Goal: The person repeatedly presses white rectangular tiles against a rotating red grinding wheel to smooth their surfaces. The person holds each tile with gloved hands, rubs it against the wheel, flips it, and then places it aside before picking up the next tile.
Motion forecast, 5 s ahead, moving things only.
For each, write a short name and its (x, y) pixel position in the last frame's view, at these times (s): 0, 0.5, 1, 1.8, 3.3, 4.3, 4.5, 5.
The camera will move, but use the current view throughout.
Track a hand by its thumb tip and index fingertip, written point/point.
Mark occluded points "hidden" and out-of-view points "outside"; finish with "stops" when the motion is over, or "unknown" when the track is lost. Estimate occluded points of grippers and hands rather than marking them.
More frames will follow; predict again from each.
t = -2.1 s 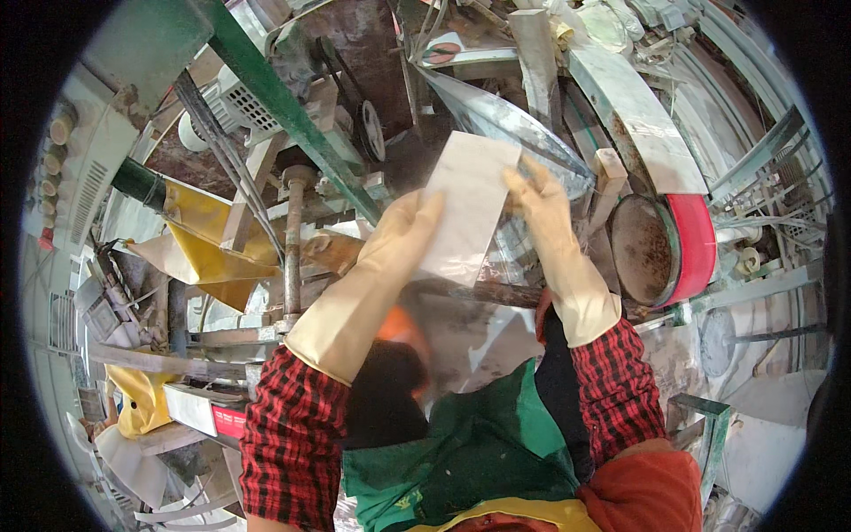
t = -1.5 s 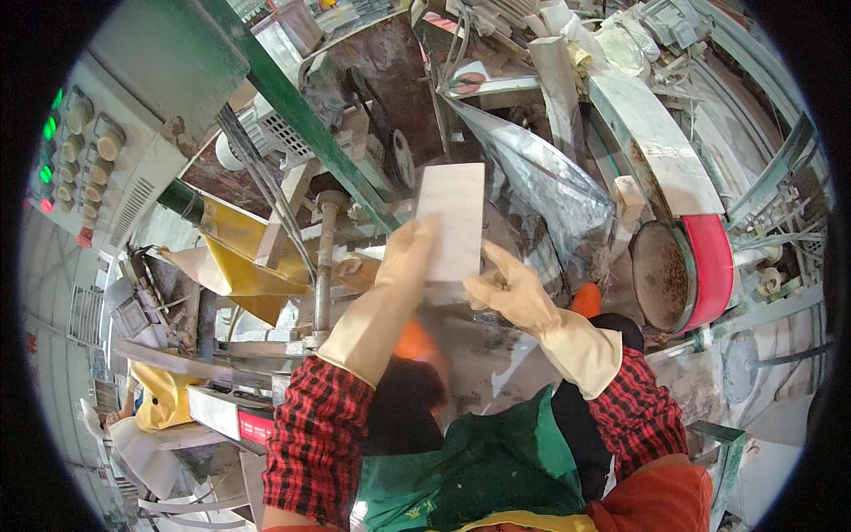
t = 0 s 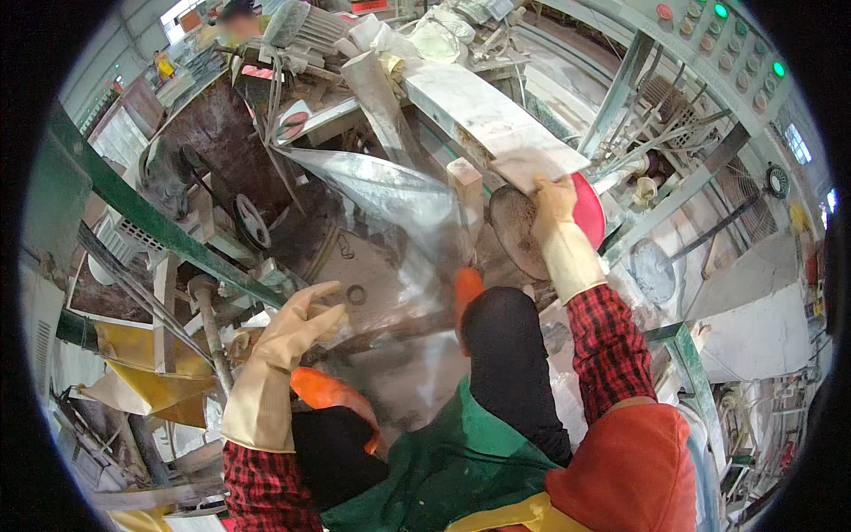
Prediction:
white rectangular tile: (539, 165) (526, 162) (514, 154) stops
white rectangular tile: outside outside outside outside (314, 275) (289, 278) (301, 276) (303, 275)
left hand: (339, 311)/(334, 289) (344, 317)/(339, 294) (229, 332)/(221, 320) (229, 501)/(206, 512) (320, 267)/(292, 242) (265, 270)/(280, 277) (278, 266)/(289, 269) (290, 267)/(304, 263)
right hand: (529, 172)/(537, 162) (540, 200)/(537, 187) (368, 272)/(352, 251) (399, 307)/(385, 296) (342, 263)/(334, 244) (336, 316)/(329, 270) (338, 280)/(328, 256) (350, 302)/(325, 257)

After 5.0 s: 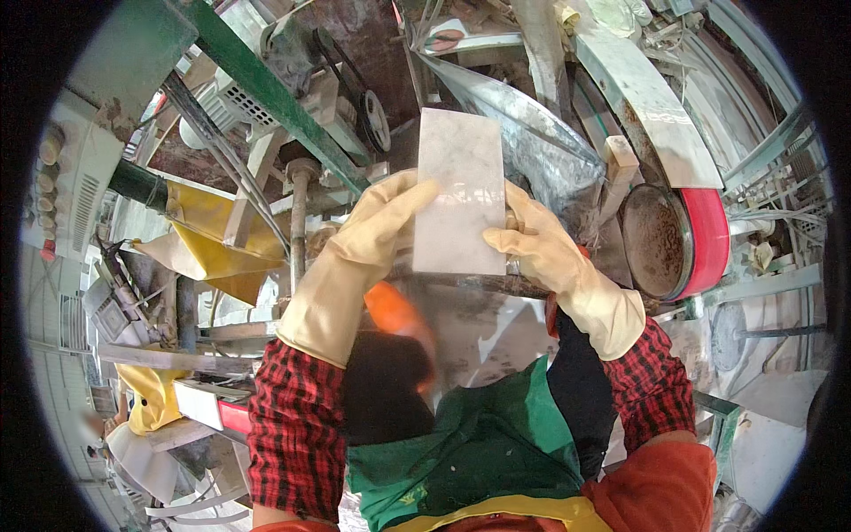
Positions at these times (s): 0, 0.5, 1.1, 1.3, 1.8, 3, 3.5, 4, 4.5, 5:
white rectangular tile: (460, 193) (544, 198) (709, 201) (703, 197) (698, 192) (683, 235) stops
left hand: (430, 177)/(442, 178) (425, 172)/(436, 179) (453, 240)/(452, 220) (455, 245)/(454, 223) (449, 233)/(448, 213) (237, 384)/(220, 391) (241, 385)/(224, 393) (242, 386)/(225, 394) (247, 387)/(228, 395) (251, 387)/(228, 394)
right hand: (485, 240)/(468, 181) (504, 227)/(489, 173) (698, 204)/(708, 200) (694, 203)/(702, 204) (685, 199)/(688, 210) (503, 247)/(492, 226) (505, 260)/(493, 240) stops

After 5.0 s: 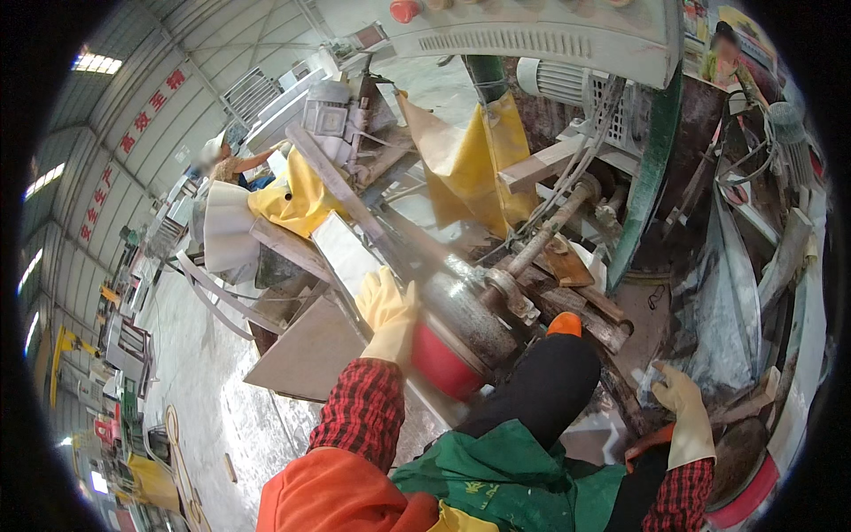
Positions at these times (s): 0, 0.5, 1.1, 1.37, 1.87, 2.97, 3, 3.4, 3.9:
white rectangular tile: (368, 283) (368, 283) (368, 283) (368, 283) (368, 283) (400, 315) (402, 315) (409, 320) (384, 305)
left hand: (416, 284)/(390, 269) (419, 288)/(394, 271) (426, 290)/(402, 275) (427, 292)/(404, 278) (429, 295)/(408, 281) (439, 305)/(422, 290) (440, 305)/(422, 290) (446, 310)/(426, 289) (417, 311)/(390, 284)

